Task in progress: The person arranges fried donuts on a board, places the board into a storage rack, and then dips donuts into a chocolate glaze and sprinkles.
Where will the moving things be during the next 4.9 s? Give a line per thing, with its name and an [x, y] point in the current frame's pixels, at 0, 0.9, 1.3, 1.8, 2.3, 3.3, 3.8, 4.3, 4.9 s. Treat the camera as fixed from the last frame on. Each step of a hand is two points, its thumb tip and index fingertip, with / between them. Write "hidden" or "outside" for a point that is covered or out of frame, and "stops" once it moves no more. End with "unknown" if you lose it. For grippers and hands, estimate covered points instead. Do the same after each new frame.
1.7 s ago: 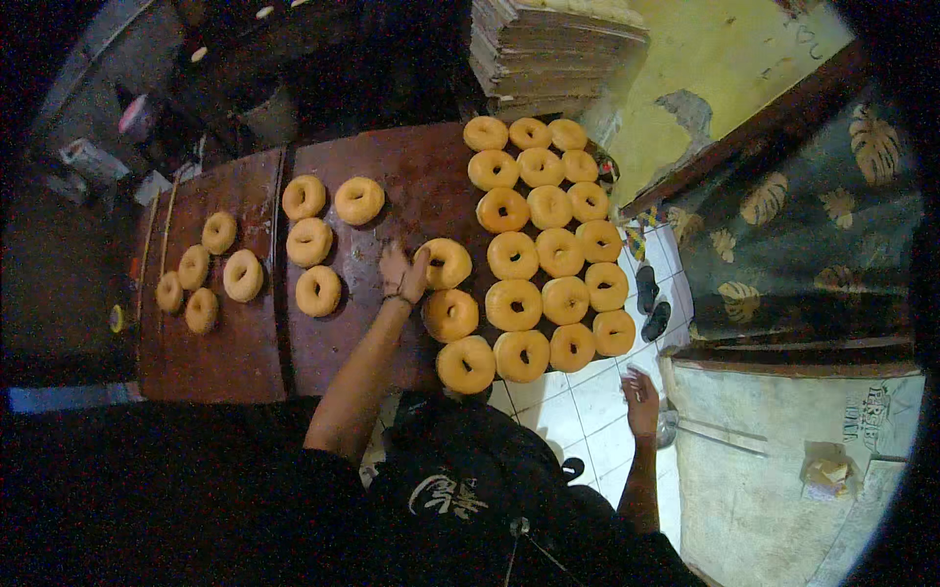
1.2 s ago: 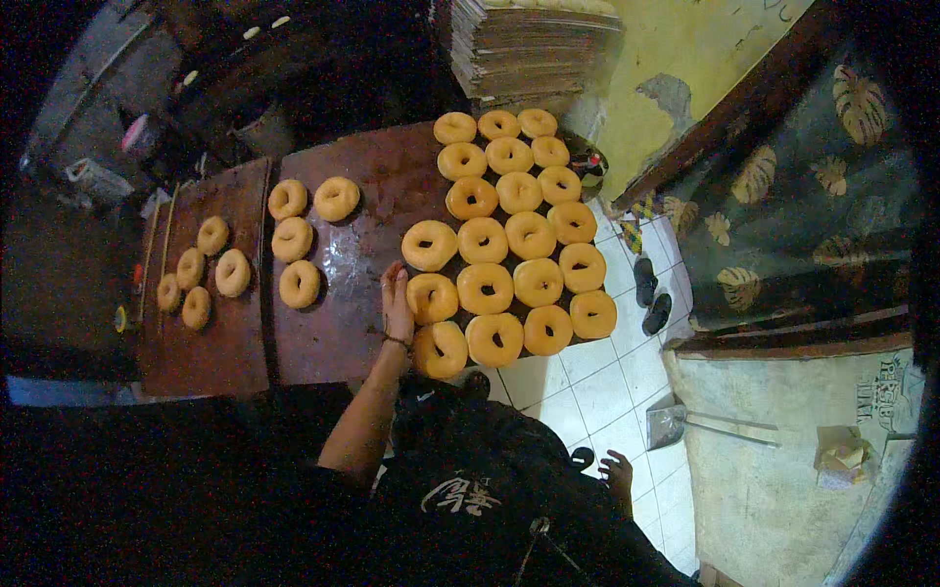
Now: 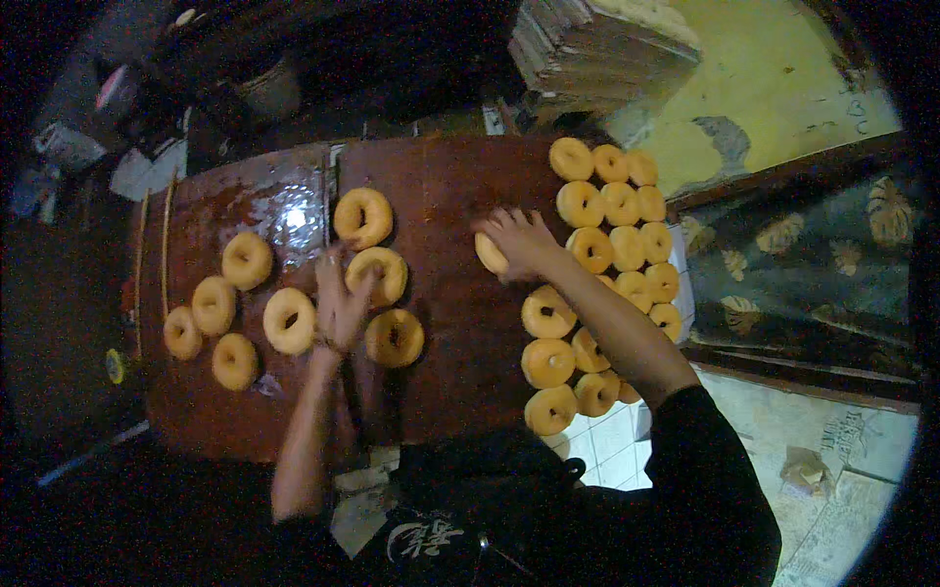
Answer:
fried donut: [496, 249] [557, 263] stops
fried donut: [363, 217] [532, 196] [541, 207] [552, 211] stops
fried donut: [378, 276] [378, 276] [378, 276] [378, 276] [391, 257] [546, 167] stops
fried donut: [394, 338] [394, 338] [394, 338] [394, 338] [394, 338] [527, 401] [503, 405] stops
fried donut: [289, 320] [289, 320] [289, 320] [289, 320] [289, 320] [289, 320] [289, 320] [332, 291] [469, 343]
fried donut: [247, 260] [247, 260] [247, 260] [247, 260] [247, 260] [247, 260] [247, 260] [247, 260] [281, 228]
left hand: [374, 273]/[346, 244] [517, 217]/[511, 167] [520, 207]/[502, 185] [477, 342]/[464, 319] [390, 419]/[376, 402] [520, 418]/[518, 367] [469, 428]/[447, 383] [294, 295]/[267, 260] [291, 228]/[269, 186]
right hand: [498, 277]/[476, 223] [666, 412]/[685, 395] [602, 508]/[605, 503] [653, 355]/[658, 337] [396, 278]/[383, 222] [634, 427]/[640, 409] [546, 441]/[531, 429] [354, 310]/[329, 258] [462, 360]/[487, 301]

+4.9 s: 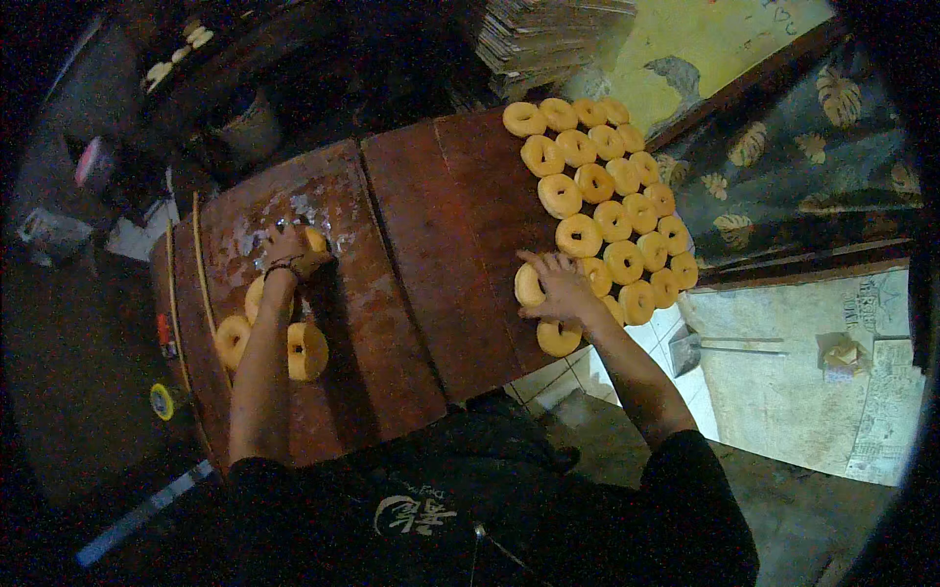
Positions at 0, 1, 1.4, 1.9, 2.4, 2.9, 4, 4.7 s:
fried donut: [533, 286] [559, 306] stops
fried donut: [305, 245] [544, 255] stops
fried donut: [261, 299] [261, 299] [261, 299] [470, 188] [516, 220] stops
fried donut: [303, 351] [303, 351] [303, 351] [312, 339] [404, 249] [491, 167] [501, 171] [501, 171]
fried donut: [235, 342] [235, 342] [235, 342] [235, 342] [235, 342] [235, 342] [238, 352] [466, 138]
left hand: [310, 250]/[276, 216] [492, 259]/[476, 247] [351, 423]/[339, 410] [360, 357]/[304, 321] [411, 286]/[371, 235] [482, 155]/[440, 144] [345, 547]/[344, 541] [414, 487]/[403, 475]
right hand: [523, 315]/[528, 253] [655, 323]/[656, 308] [339, 297]/[295, 265] [486, 196]/[461, 166] [634, 175]/[638, 161] [691, 442]/[692, 436] [244, 343]/[237, 311] [434, 142]/[435, 127]

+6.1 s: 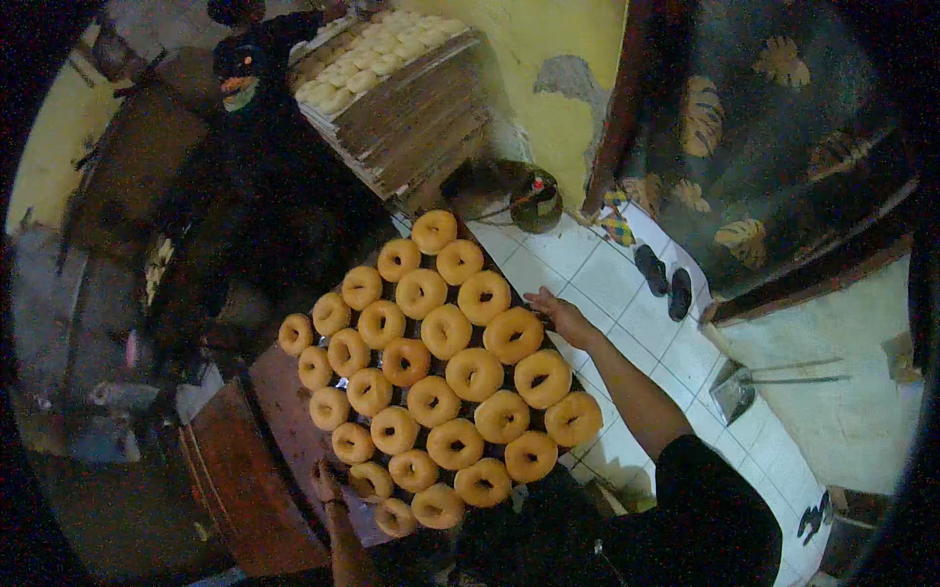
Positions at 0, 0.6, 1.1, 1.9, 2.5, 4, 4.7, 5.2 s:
brown wooden donut board: [429, 384] [423, 382] [407, 378] [454, 336] [616, 447] [687, 462] [711, 443] [731, 432]
left hand: [316, 461]/[316, 457] [304, 452]/[312, 441] [286, 393]/[305, 380] [409, 222]/[428, 234] [691, 316]/[678, 336] [760, 398]/[753, 403] [766, 411]/[758, 422] [783, 433]/[775, 444]
right hand: [538, 292]/[524, 296] [528, 300]/[518, 309] [547, 321]/[531, 324] [529, 434]/[528, 415] [553, 544]/[567, 526] [603, 525]/[615, 528] [643, 463]/[648, 474] [660, 385]/[657, 409]

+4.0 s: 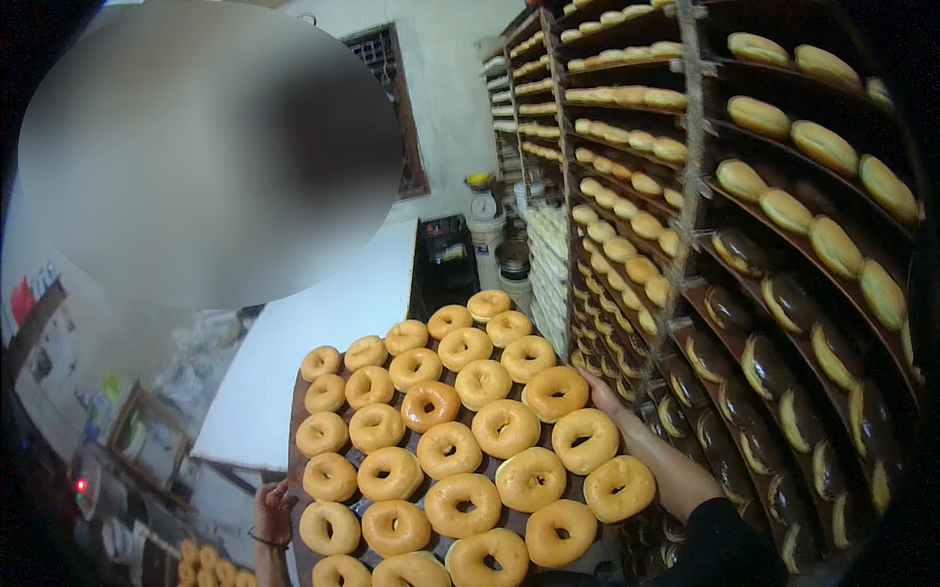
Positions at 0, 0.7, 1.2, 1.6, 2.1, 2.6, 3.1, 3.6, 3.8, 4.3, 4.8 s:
brown wooden donut board: [445, 440] [403, 449] [368, 447] [456, 450] [546, 377] [340, 422] [446, 370] [488, 366] [491, 379] [491, 379] hidden
left hand: [267, 481]/[282, 484] [261, 462]/[279, 457] [252, 411]/[270, 405] [282, 374]/[309, 373] [353, 314]/[372, 307] [223, 385]/[242, 381] [311, 334]/[330, 335] [337, 313]/[354, 318] [338, 339]/[360, 348] outside outside
right hand: [577, 367]/[555, 369] [585, 407]/[556, 404] [590, 523]/[576, 489] unknown

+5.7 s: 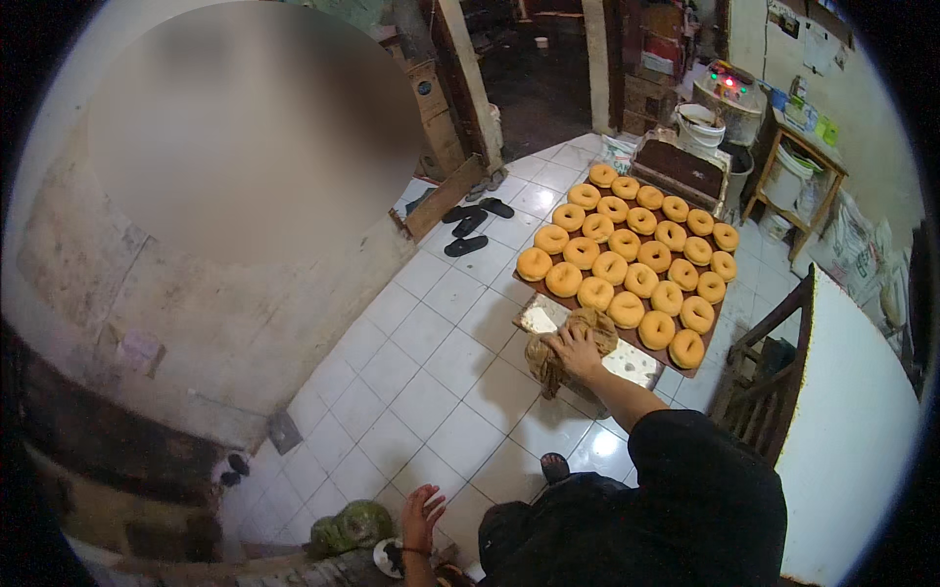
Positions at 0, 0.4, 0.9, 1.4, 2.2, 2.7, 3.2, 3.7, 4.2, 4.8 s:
brown cloth rag: [570, 346] [473, 284] [519, 312] [628, 325] [602, 347] [604, 335] stops
fried donut: [602, 175] [602, 175] [602, 175] [602, 175] [602, 175] [597, 179] [603, 136] [610, 101] [616, 98] [641, 92]
fried donut: [626, 186] [626, 186] [626, 186] [626, 186] [626, 186] [626, 186] [622, 161] [608, 114] [615, 111] [638, 97]
left hand: [418, 493]/[423, 487] [481, 317]/[481, 302] [574, 309]/[586, 308] [502, 228]/[509, 233] [542, 153]/[547, 155] [591, 178]/[599, 168] [608, 131]/[613, 144] [612, 92]/[618, 107] [617, 85]/[625, 101] [644, 87]/[651, 97]
right hand: [551, 362]/[544, 337] [489, 301]/[504, 302] [537, 337]/[558, 342] [609, 333]/[627, 360] [637, 357]/[638, 379] [633, 211]/[644, 214] [613, 147]/[620, 150] [628, 138]/[636, 138] [626, 133]/[630, 135] [624, 73]/[645, 70]

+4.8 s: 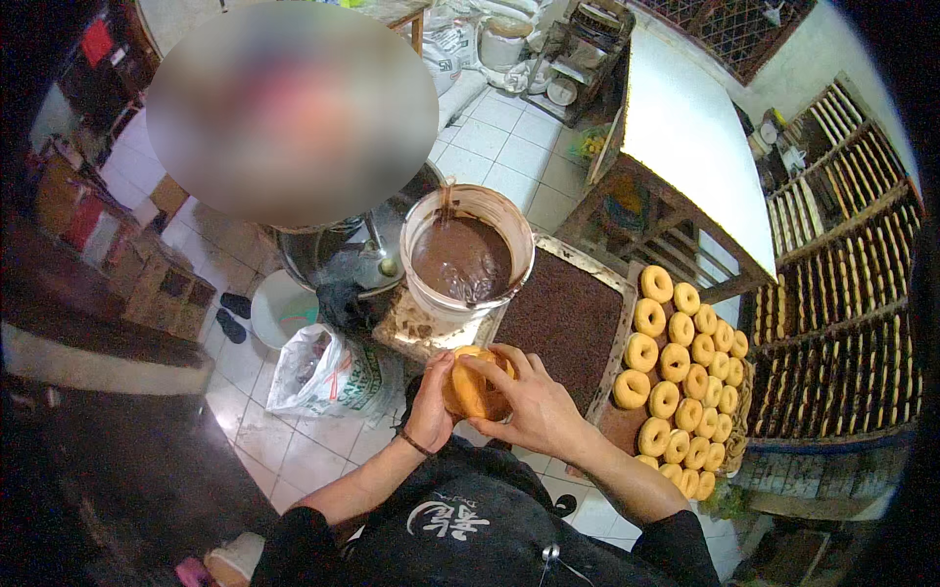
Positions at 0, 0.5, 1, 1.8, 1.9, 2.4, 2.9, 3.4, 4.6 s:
fried donut: [461, 376] [350, 332] [345, 266] [540, 338] [537, 334] [530, 332] [531, 335] [521, 331] [602, 448]
fried donut: [479, 386] [452, 244] [512, 293] [581, 336] [578, 343] [558, 368] [564, 361] [600, 373] [618, 407]
left hand: [435, 360]/[455, 348] [325, 321]/[352, 313] [316, 251]/[359, 244] [532, 305]/[554, 320] [527, 305]/[548, 318] [518, 349]/[528, 320] [516, 346]/[517, 333] [508, 342]/[505, 328] [594, 411]/[586, 423]
right hand: [476, 422]/[470, 356] [444, 268]/[447, 223] [506, 311]/[498, 278] [565, 331]/[598, 322] [565, 331]/[594, 329] [544, 367]/[563, 359] [545, 372]/[558, 351] [616, 387]/[608, 374] [596, 466]/[600, 451]

